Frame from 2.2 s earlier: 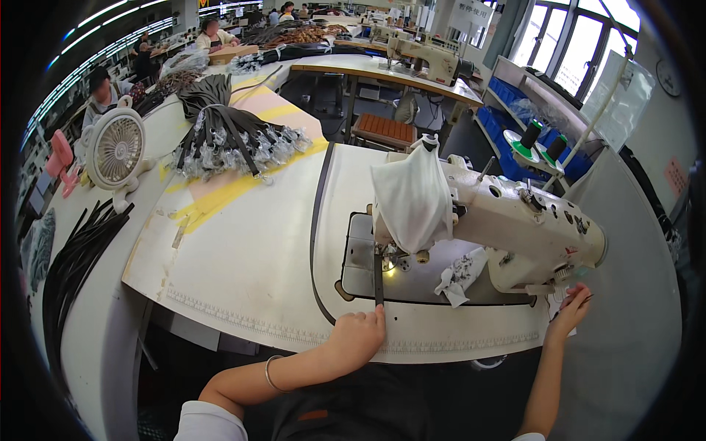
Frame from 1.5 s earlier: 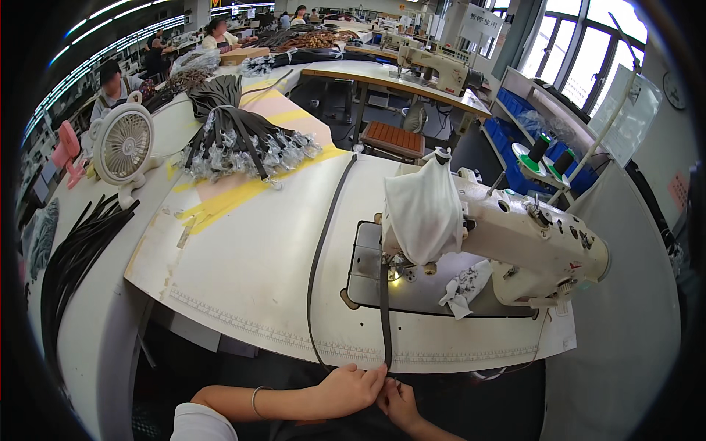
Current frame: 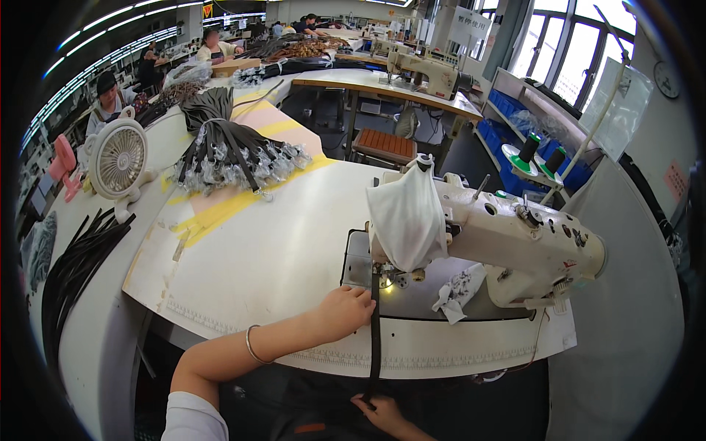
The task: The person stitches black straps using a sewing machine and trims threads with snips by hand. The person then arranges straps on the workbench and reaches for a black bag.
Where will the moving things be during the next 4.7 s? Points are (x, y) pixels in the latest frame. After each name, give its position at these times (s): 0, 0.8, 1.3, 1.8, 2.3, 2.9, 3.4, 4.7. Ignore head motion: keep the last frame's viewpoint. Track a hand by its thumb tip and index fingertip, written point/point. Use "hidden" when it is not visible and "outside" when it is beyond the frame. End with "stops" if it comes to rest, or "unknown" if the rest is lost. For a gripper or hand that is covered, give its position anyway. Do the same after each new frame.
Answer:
black strap with wrapped clasp: (375, 344) (374, 335) (373, 332) (375, 328) (374, 323) (373, 317) (373, 314) (376, 297)
right hand: (355, 404)/(354, 399) (358, 412)/(349, 409) (350, 430)/(343, 431) (357, 411)/(350, 414) (360, 406)/(348, 408) (361, 415)/(352, 414) (361, 417)/(350, 421) (394, 367)/(379, 350)

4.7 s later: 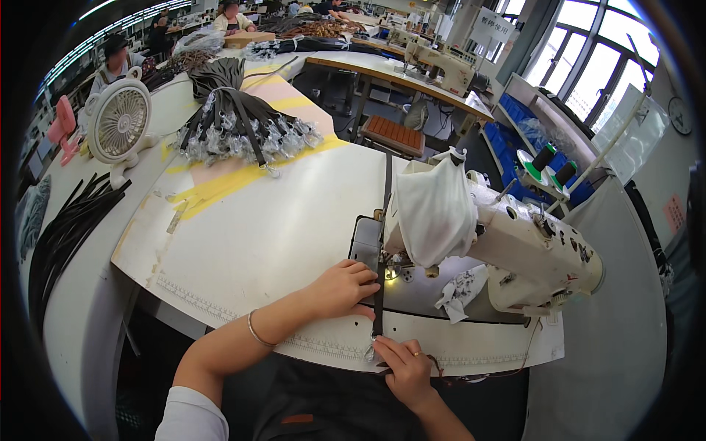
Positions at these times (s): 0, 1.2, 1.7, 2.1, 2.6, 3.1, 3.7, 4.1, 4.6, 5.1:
black strap with wrapped clasp: (379, 289) (391, 165) stops
left hand: (370, 315)/(376, 287) (383, 288)/(383, 269) (371, 290)/(382, 276) (369, 286)/(380, 275) (370, 283)/(381, 271) stops
right hand: (391, 362)/(379, 344) (416, 317)/(410, 299) (609, 266)/(610, 267) (594, 293)/(586, 290) (605, 272)/(601, 276) (607, 266)/(608, 267) (603, 278)/(598, 281) (608, 270)/(608, 272) (604, 274)/(599, 280) (605, 275)/(601, 279)

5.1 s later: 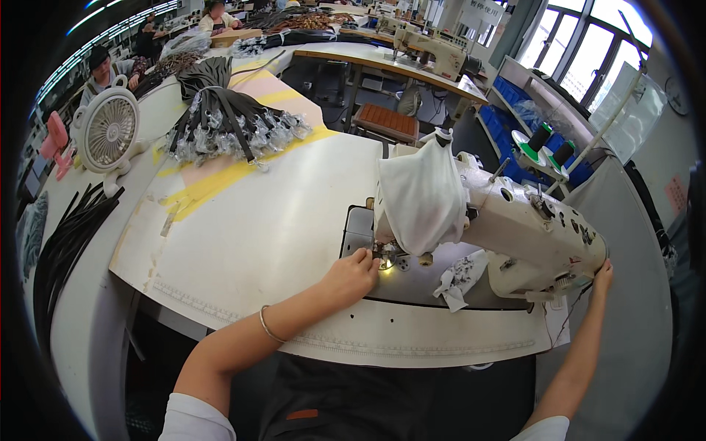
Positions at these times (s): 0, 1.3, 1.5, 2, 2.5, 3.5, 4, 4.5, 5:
black strap with wrapped clasp: (385, 151) (388, 149) (387, 149) (386, 150) (385, 150) (373, 187) (372, 190) (373, 182) (381, 155)
thread snips on a cord: hidden hidden hidden hidden hidden (555, 316) (463, 341) (463, 331) (458, 326)
left hand: (366, 275)/(376, 258) (365, 278)/(375, 261) (364, 277)/(376, 261) (367, 274)/(376, 259) (367, 272)/(376, 258) (354, 253)/(360, 240) (353, 260)/(363, 243) (352, 250)/(361, 241) (267, 174)/(270, 164)
right hand: (608, 257)/(604, 261) (598, 276)/(594, 272) (604, 274)/(599, 272) (609, 257)/(606, 261) (604, 274)/(598, 270) (588, 306)/(576, 298) (480, 325)/(459, 324) (464, 317)/(446, 323) (455, 314)/(442, 318)

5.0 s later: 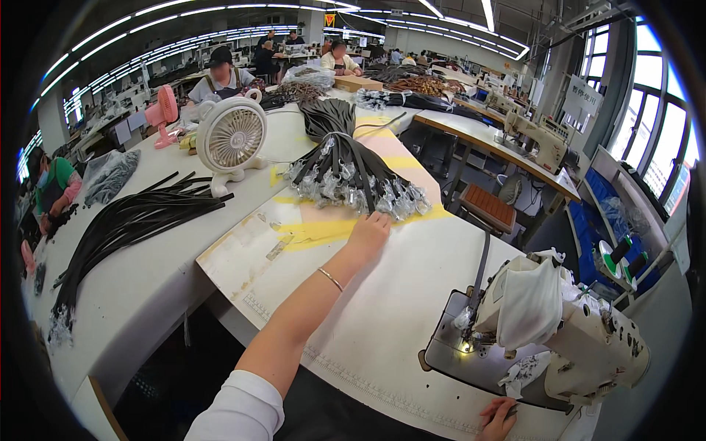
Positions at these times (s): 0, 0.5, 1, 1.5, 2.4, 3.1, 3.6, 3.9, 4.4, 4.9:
black strap with wrapped clasp: (360, 165) (366, 275) (414, 424) (404, 419) (408, 398) (418, 401) (414, 406) stops
thread snips on a cord: (506, 413) (464, 432) hidden hidden hidden (653, 346) (632, 396) hidden hidden hidden
left hand: (383, 236)/(387, 228) (370, 414)/(383, 407) (413, 344)/(422, 347) (413, 373)/(437, 351) (435, 350)/(449, 343) (442, 356)/(456, 346) stops
right hand: (508, 402)/(496, 404) (456, 425)/(441, 411) outside outside (650, 360)/(649, 363) (649, 343)/(649, 351) (640, 382)/(635, 381) (650, 365)/(643, 372) (653, 363)/(648, 368) (634, 387)/(628, 385)

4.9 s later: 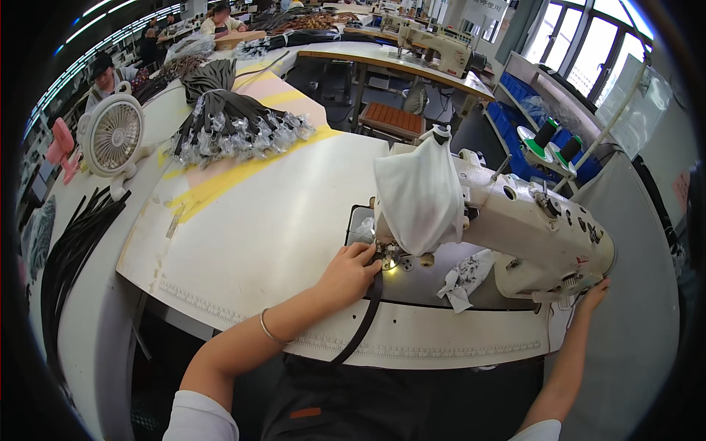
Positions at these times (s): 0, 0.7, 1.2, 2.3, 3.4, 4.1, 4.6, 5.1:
black strap with wrapped clasp: (355, 342) (354, 341) (355, 347) (352, 343) (355, 346) (357, 348) (365, 348) (373, 320)
thread snips on a cord: hidden (601, 285) hidden hidden hidden (610, 289) (395, 347) (387, 345)
left hand: (368, 276)/(379, 262) (367, 278)/(379, 264) (366, 279)/(378, 265) (369, 273)/(383, 260) (370, 276)/(383, 262) (369, 279)/(379, 268) (364, 283)/(375, 274) (357, 213)/(362, 202)
right hand: (606, 276)/(598, 274) (606, 272)/(599, 272) (609, 267)/(602, 268) (618, 244)/(617, 248) (616, 263)/(610, 263) (610, 278)/(604, 278) (387, 335)/(384, 321) (374, 335)/(370, 321)

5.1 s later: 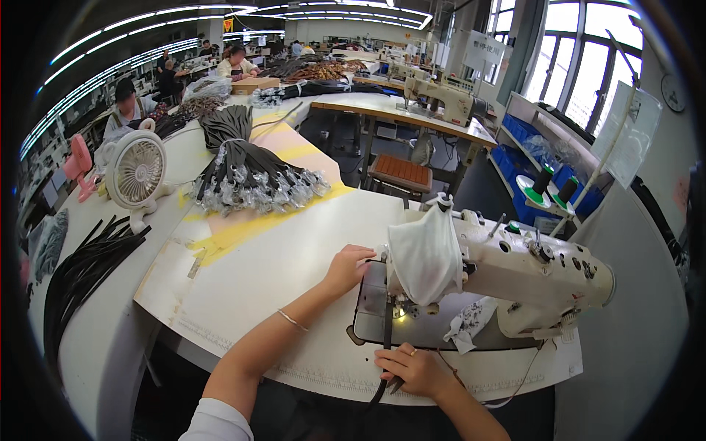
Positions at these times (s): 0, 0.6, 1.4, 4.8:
black strap with wrapped clasp: (406, 204) (388, 216) (349, 244) (48, 320)
black strap with wrapped clasp: (386, 358) (367, 381) (367, 381) hidden
thread snips on a cord: (396, 384) (415, 367) (380, 311) hidden
left hand: (369, 266)/(374, 255) (381, 240)/(383, 232) (344, 319)/(349, 297) (72, 307)/(72, 309)
right hand: (384, 376)/(381, 363) (400, 369)/(404, 349) (383, 317)/(389, 311) unknown

